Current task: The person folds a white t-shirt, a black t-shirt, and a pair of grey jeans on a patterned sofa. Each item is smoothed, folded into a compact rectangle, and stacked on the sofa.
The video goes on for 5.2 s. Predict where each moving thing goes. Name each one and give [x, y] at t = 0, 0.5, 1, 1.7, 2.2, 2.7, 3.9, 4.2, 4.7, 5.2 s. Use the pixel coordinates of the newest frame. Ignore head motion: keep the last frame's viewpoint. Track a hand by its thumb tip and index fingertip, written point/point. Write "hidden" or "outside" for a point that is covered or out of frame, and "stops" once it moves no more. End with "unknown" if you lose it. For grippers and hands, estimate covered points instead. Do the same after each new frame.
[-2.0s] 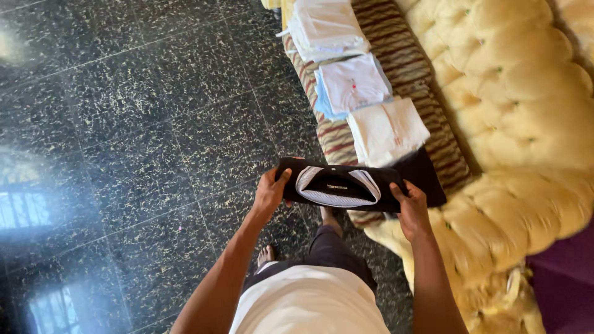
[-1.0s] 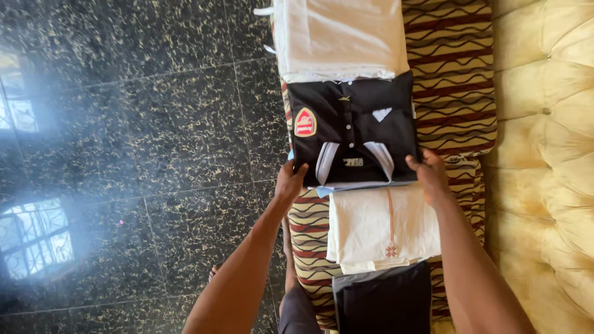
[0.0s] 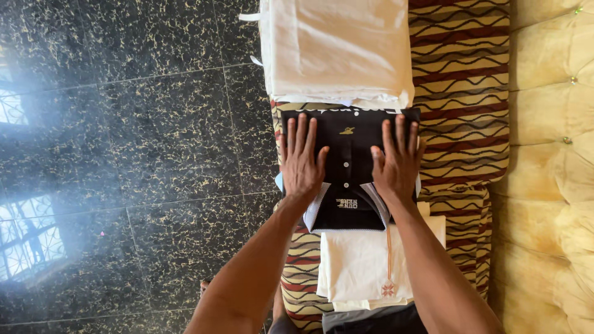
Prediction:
left hand: [327, 146]/[311, 118] [282, 166]/[264, 140] [122, 280]/[87, 226] outside outside outside outside outside outside outside
right hand: [375, 143]/[386, 119] [396, 152]/[406, 130] [380, 228]/[391, 189] outside outside outside outside outside outside outside

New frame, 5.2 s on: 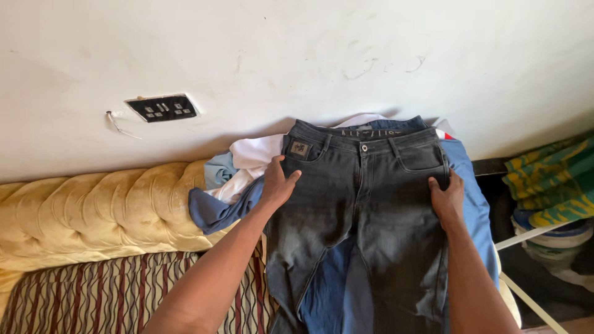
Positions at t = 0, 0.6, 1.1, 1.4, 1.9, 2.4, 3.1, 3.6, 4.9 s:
grey jeans: [355, 228] [354, 235] outside outside outside outside [108, 326] outside outside
left hand: [298, 172]/[281, 156] [276, 181]/[267, 181] [92, 324]/[93, 316] outside outside outside outside outside outside
right hand: [430, 178]/[451, 166] [441, 191]/[444, 190] [391, 295]/[391, 279] outside outside [50, 300]/[43, 293] outside/[46, 330] outside outside

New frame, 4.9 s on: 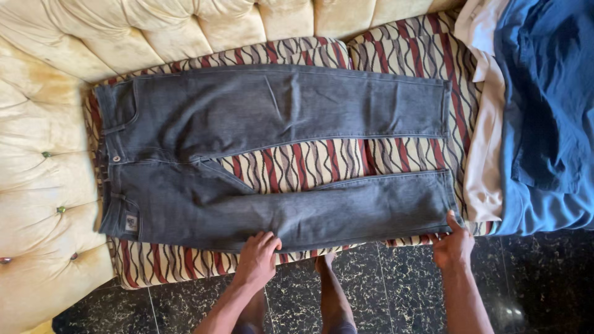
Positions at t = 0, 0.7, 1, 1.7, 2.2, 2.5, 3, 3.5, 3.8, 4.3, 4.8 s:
left hand: [271, 252]/[276, 249] [229, 191]/[232, 186] [247, 188]/[248, 179] [241, 153]/[241, 142] [129, 134]/[92, 142] [118, 133]/[104, 131] [144, 115]/[127, 98] [191, 112]/[181, 84] [197, 111]/[185, 87] [204, 192]/[194, 168] [202, 228]/[188, 197]
right hand: [452, 214]/[453, 212] [459, 202]/[469, 194] [438, 187]/[441, 174] [459, 153]/[462, 149] [444, 116]/[452, 121] [458, 115]/[465, 117] [405, 113]/[419, 92] [356, 103]/[365, 81] [369, 99]/[384, 76] [378, 187]/[389, 166] [404, 221]/[417, 193]

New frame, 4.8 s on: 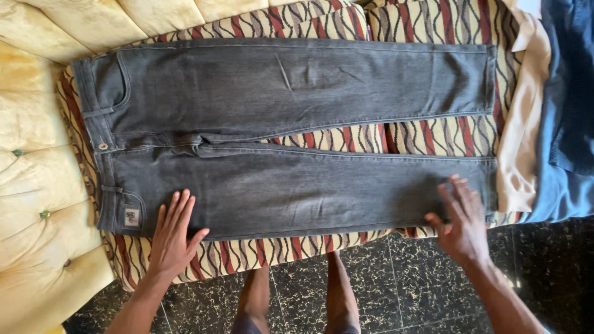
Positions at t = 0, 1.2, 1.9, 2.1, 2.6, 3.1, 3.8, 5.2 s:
grey jeans: [280, 135] [283, 136] [295, 107] [293, 101] [294, 101] [287, 96] stops
left hand: [206, 229]/[189, 195] [139, 220]/[148, 205] [63, 98]/[54, 93] [77, 68]/[70, 64] [100, 56]/[97, 53] [106, 50]/[96, 38] [222, 116]/[197, 115] [221, 133]/[186, 146]
right hand: [429, 215]/[445, 184] [474, 208]/[456, 190] [531, 95]/[542, 98] [512, 78]/[513, 81] [493, 67]/[504, 70] [488, 71]/[502, 70] [483, 93]/[501, 93] [483, 86]/[493, 87]

